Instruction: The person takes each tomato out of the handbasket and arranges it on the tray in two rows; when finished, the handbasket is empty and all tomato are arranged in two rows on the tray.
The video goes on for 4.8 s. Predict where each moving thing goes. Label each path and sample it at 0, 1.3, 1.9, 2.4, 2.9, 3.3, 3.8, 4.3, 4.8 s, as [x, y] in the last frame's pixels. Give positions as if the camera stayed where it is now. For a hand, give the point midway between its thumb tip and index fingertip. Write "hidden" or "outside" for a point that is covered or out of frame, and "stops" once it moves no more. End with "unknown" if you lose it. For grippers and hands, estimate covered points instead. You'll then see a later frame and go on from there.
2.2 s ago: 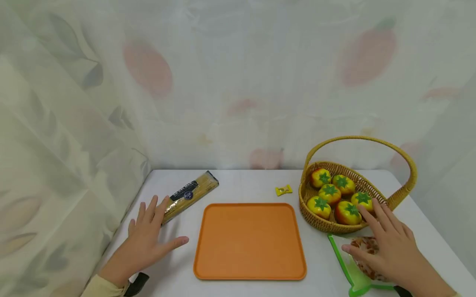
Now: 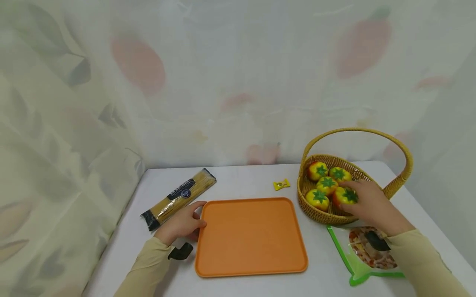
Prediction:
yellow-red tomato: [344, 197] [234, 208] [223, 215] stops
right hand: [335, 196] [221, 210] [211, 216] [210, 218] [210, 217] [211, 215] [216, 214] [275, 203] [338, 193]

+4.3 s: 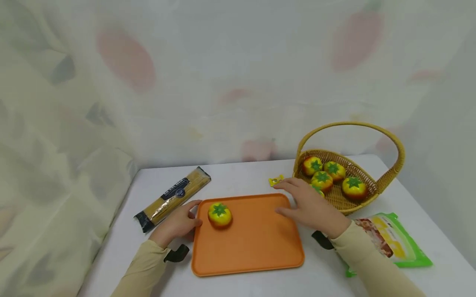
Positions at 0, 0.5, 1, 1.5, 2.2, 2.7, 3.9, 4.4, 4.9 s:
yellow-red tomato: [354, 188] [354, 188] [350, 186] [349, 186] [348, 183] [311, 182] [249, 210] stops
right hand: [271, 200] [334, 187] [341, 186] [343, 186] [340, 183] [301, 181] [238, 211] stops

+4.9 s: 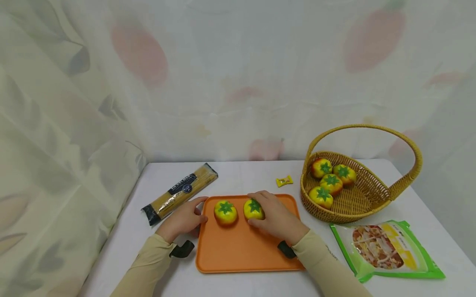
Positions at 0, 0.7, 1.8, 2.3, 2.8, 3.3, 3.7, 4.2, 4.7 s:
yellow-red tomato: [321, 197] [321, 197] [321, 196] [321, 196] [323, 189] [306, 190] [289, 200] [285, 206] [284, 209]
right hand: [243, 209] [253, 202] [313, 195] [312, 195] [315, 189] [297, 190] [279, 201] [275, 206] [275, 208]

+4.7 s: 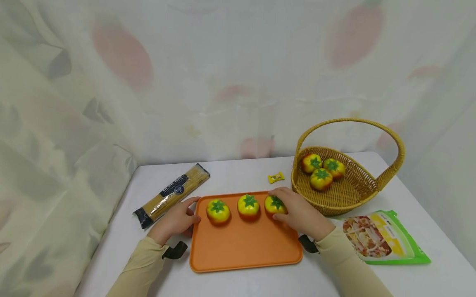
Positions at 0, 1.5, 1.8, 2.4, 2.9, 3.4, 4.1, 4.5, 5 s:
yellow-red tomato: [321, 179] [321, 179] [321, 179] [321, 178] [321, 179] [321, 181] [316, 180] [285, 193] [237, 219]
right hand: [267, 205] [286, 187] [309, 179] [314, 178] [314, 179] [313, 181] [308, 180] [279, 193] [228, 222]

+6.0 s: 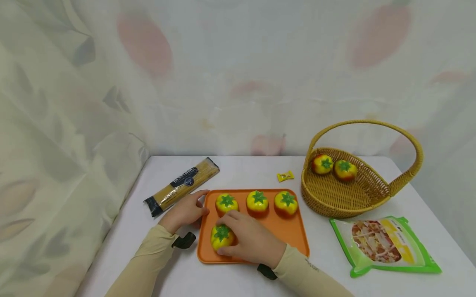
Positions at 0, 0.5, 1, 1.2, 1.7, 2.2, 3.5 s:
right hand: [210, 241] [210, 243] [210, 242] [211, 241] [214, 237] [265, 205] [337, 166]

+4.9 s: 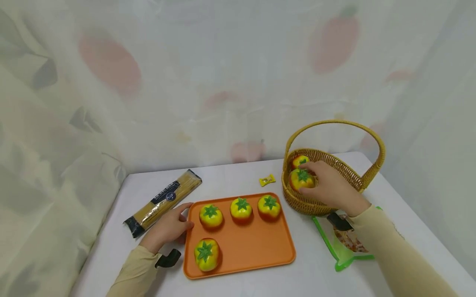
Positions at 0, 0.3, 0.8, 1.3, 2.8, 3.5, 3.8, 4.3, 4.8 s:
yellow-red tomato: [302, 179] [284, 197] [255, 224] [246, 238] [244, 243] stops
right hand: [294, 180] [276, 197] [245, 226] [233, 243] [233, 248] [234, 243] [235, 241] [238, 236] [240, 234]

